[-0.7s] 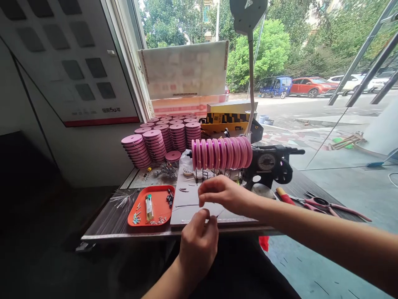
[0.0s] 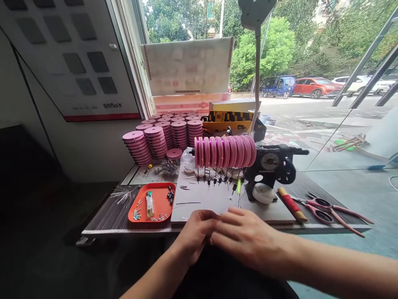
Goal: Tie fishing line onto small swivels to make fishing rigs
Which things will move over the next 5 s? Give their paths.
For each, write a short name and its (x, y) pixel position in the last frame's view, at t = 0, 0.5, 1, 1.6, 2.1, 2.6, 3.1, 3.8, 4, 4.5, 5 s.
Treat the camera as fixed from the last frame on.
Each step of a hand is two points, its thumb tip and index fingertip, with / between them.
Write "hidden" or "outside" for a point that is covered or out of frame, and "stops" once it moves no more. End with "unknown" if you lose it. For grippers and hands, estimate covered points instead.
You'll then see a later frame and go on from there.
fishing line with small swivel: (220, 219) (225, 221) (213, 217) hidden hidden (224, 220) (210, 216) (225, 224) (226, 225) (216, 223) hidden
left hand: (224, 224)/(222, 224) (229, 223)/(228, 227) (214, 221)/(223, 224) (225, 227)/(223, 229) (220, 223)/(223, 225) (222, 224)/(216, 226) (212, 221)/(220, 221) (222, 227)/(219, 225) (225, 229)/(221, 227) (223, 230)/(227, 238) (215, 226)/(224, 228)
right hand: (220, 246)/(221, 251) (227, 225)/(228, 233) (199, 200)/(201, 204) (222, 251)/(224, 260) (213, 213)/(210, 216) (225, 241)/(221, 242) (206, 209)/(209, 215) (232, 243)/(226, 244) (227, 245)/(224, 249) (218, 241)/(219, 253) (205, 211)/(206, 213)

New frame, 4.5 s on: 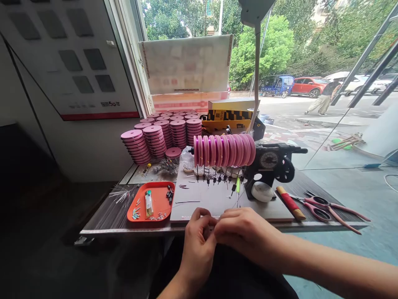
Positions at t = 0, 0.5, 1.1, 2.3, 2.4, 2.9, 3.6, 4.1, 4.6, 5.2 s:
fishing line with small swivel: (215, 221) hidden hidden (243, 238) (247, 239) (244, 240) (243, 241) (242, 238) stops
left hand: (222, 227)/(226, 235) (214, 223)/(223, 226) (215, 224)/(224, 226) (246, 239)/(247, 247) (247, 240)/(248, 248) (247, 241)/(248, 243) (250, 238)/(248, 244) (238, 252)/(244, 243) (240, 253)/(242, 243) (251, 240)/(246, 244)
right hand: (217, 238)/(218, 250) (204, 209)/(205, 211) (193, 208)/(196, 208) (259, 260)/(257, 269) (266, 247)/(261, 256) (262, 239)/(278, 256) (252, 238)/(258, 249) (248, 225)/(248, 235) (245, 231)/(246, 240) (245, 234)/(244, 243)

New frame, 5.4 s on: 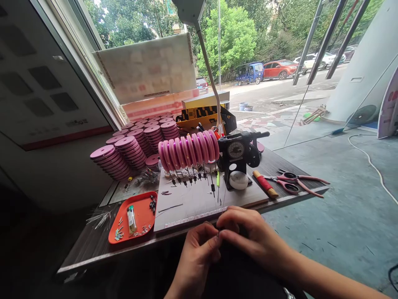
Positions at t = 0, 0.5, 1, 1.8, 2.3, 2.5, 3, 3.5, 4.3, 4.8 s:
long thin needle: (170, 207) (170, 207) (170, 207) (170, 207) (170, 207) (182, 211) (209, 222) (209, 224) (194, 235) (195, 238)
fishing line with small swivel: (218, 235) (218, 236) (219, 235) (220, 229) (219, 204) stops
left hand: (223, 234)/(219, 242) (224, 235)/(219, 238) (220, 235)/(219, 237) (222, 224)/(220, 232) (180, 229)/(175, 243) (171, 211)/(164, 219) (185, 230)/(187, 231) (190, 227)/(191, 226) (172, 258)/(180, 278) unknown
right hand: (220, 231)/(222, 237) (223, 244)/(222, 252) (237, 205)/(237, 213) (235, 205)/(236, 214) (178, 223)/(176, 216) (172, 229)/(172, 231) (206, 226)/(206, 228) (200, 228)/(199, 233) (194, 214)/(211, 229) (303, 186)/(296, 177)

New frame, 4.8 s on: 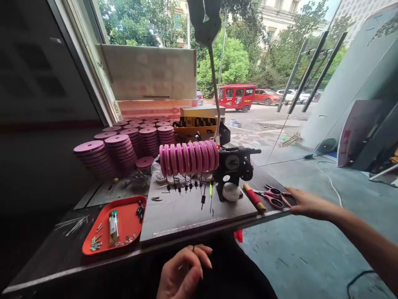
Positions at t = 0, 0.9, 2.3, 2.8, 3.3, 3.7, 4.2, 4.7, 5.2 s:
pink-handled pliers: (281, 194) (217, 245) (276, 184) (273, 189) stops
pink-handled scissors: (267, 195) (267, 195) (267, 195) (267, 195) (267, 195) (267, 195) (264, 193) (275, 221) (222, 259)
red thread spool: (254, 198) (254, 198) (254, 198) (234, 223) (200, 215) (202, 210) (253, 201) stops
long thin needle: (194, 248) (193, 254) hidden (197, 255) (196, 237) (195, 226) (195, 242) (195, 259) (188, 264)
right hand: (290, 201)/(283, 192) (222, 242)/(220, 249) (270, 184)/(263, 181) (245, 222)/(227, 207) (192, 208)/(201, 219) (190, 202)/(198, 205) (267, 190)/(260, 188) (281, 233)/(276, 218) (236, 271)/(233, 262)

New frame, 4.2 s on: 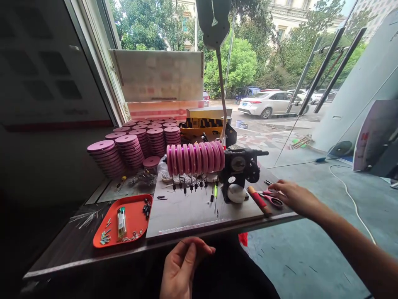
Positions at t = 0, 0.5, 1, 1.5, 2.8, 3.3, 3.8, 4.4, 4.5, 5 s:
pink-handled scissors: (269, 196) (280, 224) (225, 260) (224, 260) (292, 204) (274, 201) stops
long thin needle: (198, 241) (198, 258) (192, 262) (193, 264) (196, 261) (200, 260) (177, 223) stops
tiny dark rig sleeve: hidden hidden hidden hidden hidden hidden hidden hidden (170, 190) (190, 269)
left hand: (199, 243)/(203, 244) (204, 249)/(206, 253) (198, 249)/(197, 256) (198, 250)/(198, 254) (200, 250)/(203, 250) (205, 257)/(208, 250) (170, 223)/(175, 223) (176, 187)/(176, 181) (171, 189)/(172, 190) (190, 268)/(188, 266)
right hand: (272, 193)/(265, 192) (286, 237)/(281, 222) (239, 273)/(236, 265) (237, 274)/(234, 265) (295, 209)/(304, 211) (208, 248)/(195, 243) (218, 198)/(206, 196) (195, 291)/outside outside (187, 295)/outside

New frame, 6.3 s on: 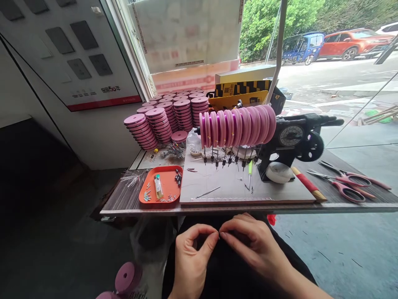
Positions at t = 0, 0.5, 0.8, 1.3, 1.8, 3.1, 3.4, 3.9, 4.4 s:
left hand: (220, 233)/(220, 235) (219, 237)/(220, 240) (219, 237)/(220, 240) (220, 235)/(220, 241) (220, 236)/(220, 241) (221, 236)/(222, 240) (221, 236)/(221, 242) stops

